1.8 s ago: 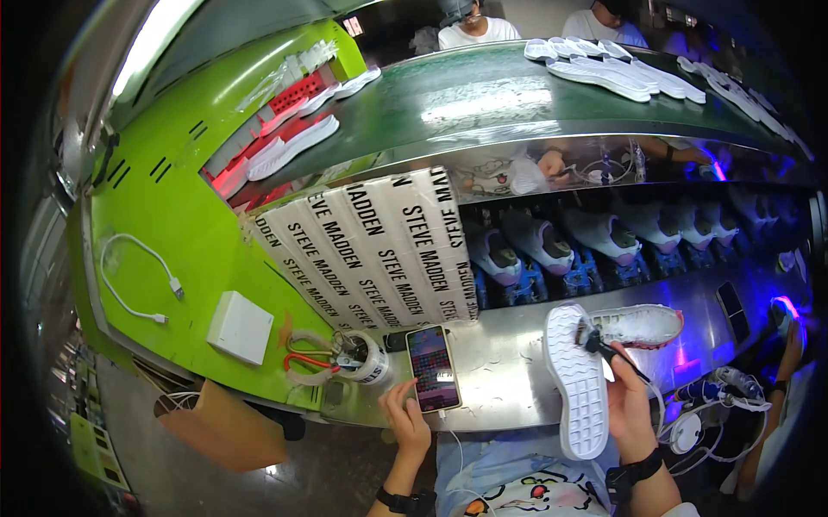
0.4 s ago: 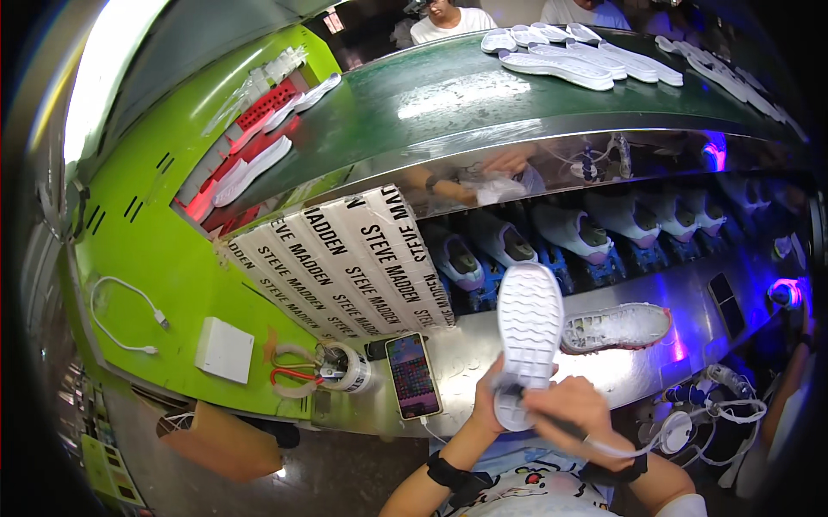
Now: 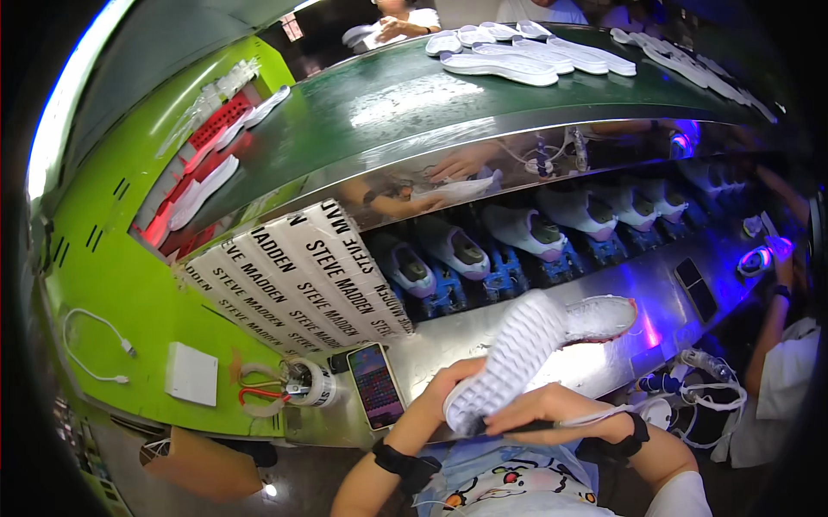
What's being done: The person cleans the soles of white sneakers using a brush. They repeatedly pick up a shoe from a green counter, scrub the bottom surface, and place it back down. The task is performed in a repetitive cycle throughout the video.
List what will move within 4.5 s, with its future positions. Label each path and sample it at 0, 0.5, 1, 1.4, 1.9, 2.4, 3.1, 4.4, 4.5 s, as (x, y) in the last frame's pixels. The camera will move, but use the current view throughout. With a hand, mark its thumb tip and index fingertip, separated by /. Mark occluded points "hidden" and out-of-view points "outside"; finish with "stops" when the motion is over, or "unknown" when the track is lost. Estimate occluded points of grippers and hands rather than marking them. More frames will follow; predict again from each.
black brush with hose: (515, 425) (532, 376) (521, 395) (546, 412) (553, 406) (596, 381) (652, 335) (522, 430) (521, 431)
white sneaker sole: (507, 362) (490, 361) (485, 343) (509, 341) (536, 367) (531, 353) (334, 76) stops
white sneaker sole: (499, 69) (499, 69) (499, 69) (499, 69) (499, 69) (499, 69) (460, 80) (521, 404) (520, 406)
left hand: (484, 360)/(511, 363) (458, 359)/(501, 340) (455, 342)/(504, 326) (477, 325)/(525, 330) (528, 360)/(547, 342) (517, 347)/(531, 328) (461, 69)/(444, 78) (512, 381)/(526, 390) (517, 389)/(527, 399)
right hand: (519, 436)/(498, 428) (526, 390)/(517, 372) (505, 419)/(493, 403) (533, 428)/(520, 427) (556, 416)/(543, 412) (635, 362)/(611, 362) (653, 352)/(652, 328) (522, 442)/(504, 437) (523, 439)/(505, 436)

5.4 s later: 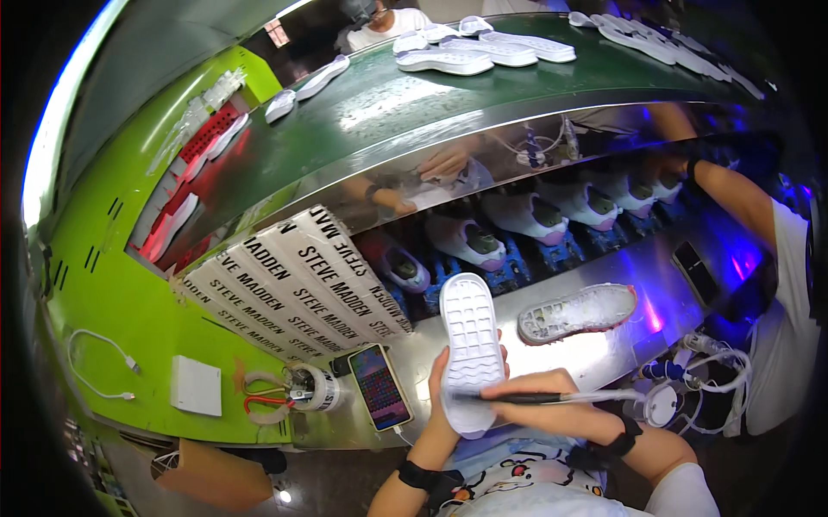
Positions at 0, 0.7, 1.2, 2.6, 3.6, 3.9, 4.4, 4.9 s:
black brush with hose: (515, 398) (545, 416) (602, 377) (572, 349) (563, 375) (534, 391) (568, 436) (522, 425)
white sneaker sole: (471, 354) (538, 369) (421, 269) (218, 179) stops
white sneaker sole: (445, 61) (445, 61) (445, 61) (545, 374) (513, 340) (495, 332) (514, 414) (498, 365)
left hand: (448, 349)/(494, 335) (506, 373)/(535, 349) (408, 261)/(445, 255) (388, 416)/(379, 403) (474, 349)/(516, 338) (461, 346)/(501, 331) (532, 388)/(532, 403) (472, 369)/(515, 345)
right hand: (497, 421)/(487, 408) (536, 428)/(526, 426) (631, 370)/(610, 371) (588, 361)/(578, 342) (548, 381)/(542, 358) (532, 402)/(520, 388) (569, 436)/(551, 434) (520, 423)/(511, 408)

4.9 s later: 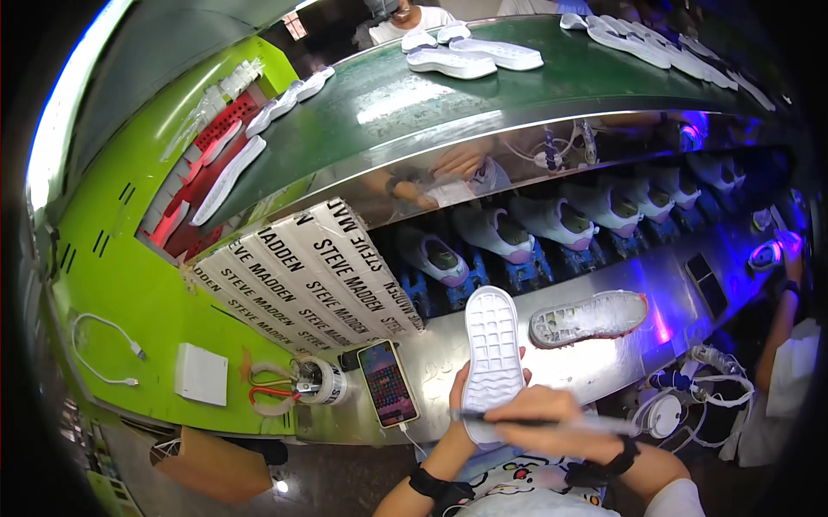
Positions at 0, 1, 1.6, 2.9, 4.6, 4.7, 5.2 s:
black brush with hose: (511, 420) (553, 418) (646, 339) (579, 350) (575, 445) (611, 389) (555, 395)
white sneaker sole: (493, 363) (551, 375) (266, 176) (209, 178) stops
white sneaker sole: (452, 62) (452, 62) (452, 62) (548, 378) (529, 418) (549, 383) (523, 357)
left hand: (467, 365)/(510, 344) (519, 381)/(550, 355) (305, 200)/(334, 175) (394, 411)/(387, 398) (541, 391)/(544, 408) (513, 351)/(549, 354) (497, 356)/(538, 340)
right hand: (509, 419)/(500, 403) (552, 429)/(541, 425) (655, 348)/(650, 339) (594, 359)/(586, 341) (571, 442)/(554, 440) (599, 417)/(589, 400) (553, 406)/(548, 389)

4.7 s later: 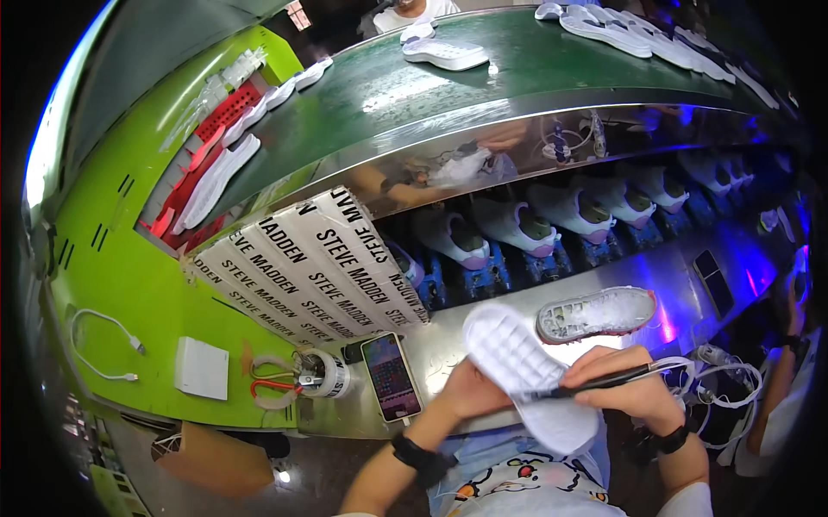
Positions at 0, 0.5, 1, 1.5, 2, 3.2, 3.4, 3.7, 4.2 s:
black brush with hose: (585, 385) (530, 389) (547, 425) (573, 415) (660, 349) (637, 331) (633, 334) (559, 408) (536, 413)
white sneaker sole: (528, 377) (502, 352) (522, 345) (546, 385) (270, 173) (201, 180) stops
white sneaker sole: (445, 53) (445, 53) (445, 53) (445, 53) (445, 53) (388, 78) (353, 102) (487, 359) (500, 345)
left hand: (493, 346)/(529, 349) (477, 350)/(518, 336) (494, 335)/(539, 339) (528, 385)/(552, 361) (328, 206)/(366, 177) (367, 88)/(350, 84) (327, 110)/(323, 98) (446, 367)/(487, 346) (469, 347)/(509, 337)
right hand: (573, 412)/(563, 395) (528, 400)/(523, 383) (536, 430)/(525, 427) (568, 430)/(558, 424) (674, 369)/(666, 351) (652, 344)/(646, 323) (646, 349)/(641, 324) (559, 412)/(551, 393) (525, 419)/(512, 402)

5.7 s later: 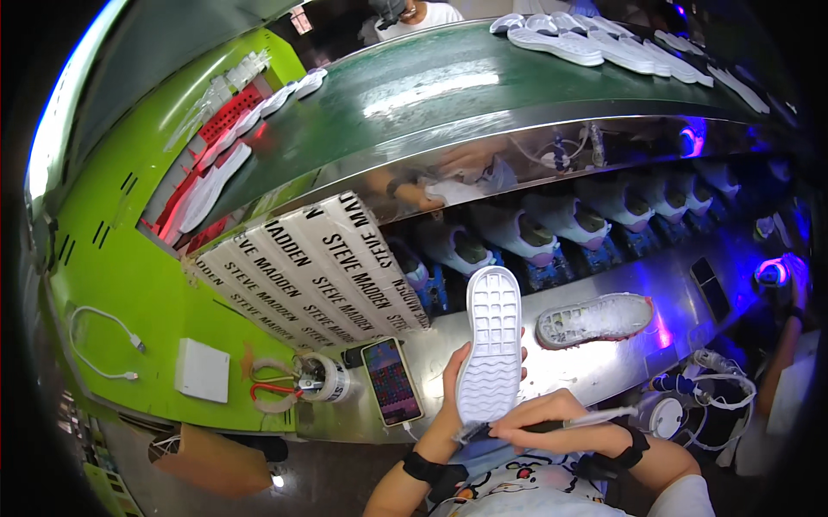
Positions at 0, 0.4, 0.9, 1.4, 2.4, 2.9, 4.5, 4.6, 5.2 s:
black brush with hose: (520, 429) (546, 424) (583, 423) (654, 372) (641, 337) (623, 325) (589, 403) (576, 393) (562, 424)
white sneaker sole: (490, 349) (531, 360) (541, 394) (441, 257) (232, 168) stops
white sneaker sole: (555, 45) (555, 45) (555, 45) (555, 45) (555, 45) (555, 45) (524, 368) (537, 379) (549, 370)
left hand: (468, 344)/(515, 335) (508, 355)/(538, 360) (524, 392)/(546, 376) (416, 254)/(457, 236) (510, 51)/(496, 64) (492, 36)/(491, 35) (488, 368)/(511, 349) (501, 376)/(540, 372) (520, 360)/(548, 361)
right hand: (515, 426)/(504, 421) (539, 429)/(527, 426) (570, 433)/(562, 433) (676, 374)/(661, 364) (652, 349)/(651, 329) (642, 337)/(637, 324) (597, 402)/(594, 383) (567, 396)/(566, 381) (561, 445)/(543, 436)

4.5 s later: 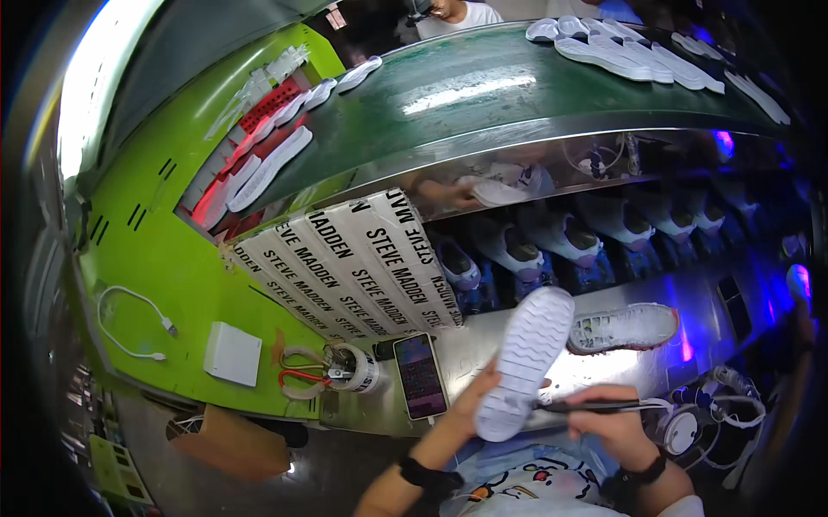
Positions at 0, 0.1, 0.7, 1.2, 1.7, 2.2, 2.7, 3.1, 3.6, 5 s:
black brush with hose: (582, 406) (572, 394) (552, 422) (591, 401) (544, 423) (580, 422) (600, 421) (701, 391) (667, 357) (664, 337)
white sneaker sole: (524, 363) (540, 377) (553, 369) (553, 376) (529, 363) (541, 350) (574, 383) (459, 218) (305, 145) (305, 145)
white sneaker sole: (603, 58) (603, 58) (603, 58) (603, 58) (603, 58) (603, 58) (603, 58) (603, 58) (603, 58) (570, 71)
left hand: (491, 359)/(519, 344) (509, 370)/(547, 371) (528, 356)/(556, 361) (514, 366)/(557, 366) (502, 363)/(547, 348) (511, 345)/(560, 344) (545, 382)/(567, 372) (422, 217)/(473, 200) (409, 404)/(409, 390) (583, 54)/(555, 50)
right hand: (589, 406)/(590, 387) (563, 396)/(563, 381) (549, 443)/(533, 431) (587, 417)/(580, 399) (534, 430)/(526, 414) (562, 432)/(551, 436) (592, 435)/(582, 433) (757, 356)/(709, 382) (691, 354)/(670, 349) (678, 346)/(672, 329)

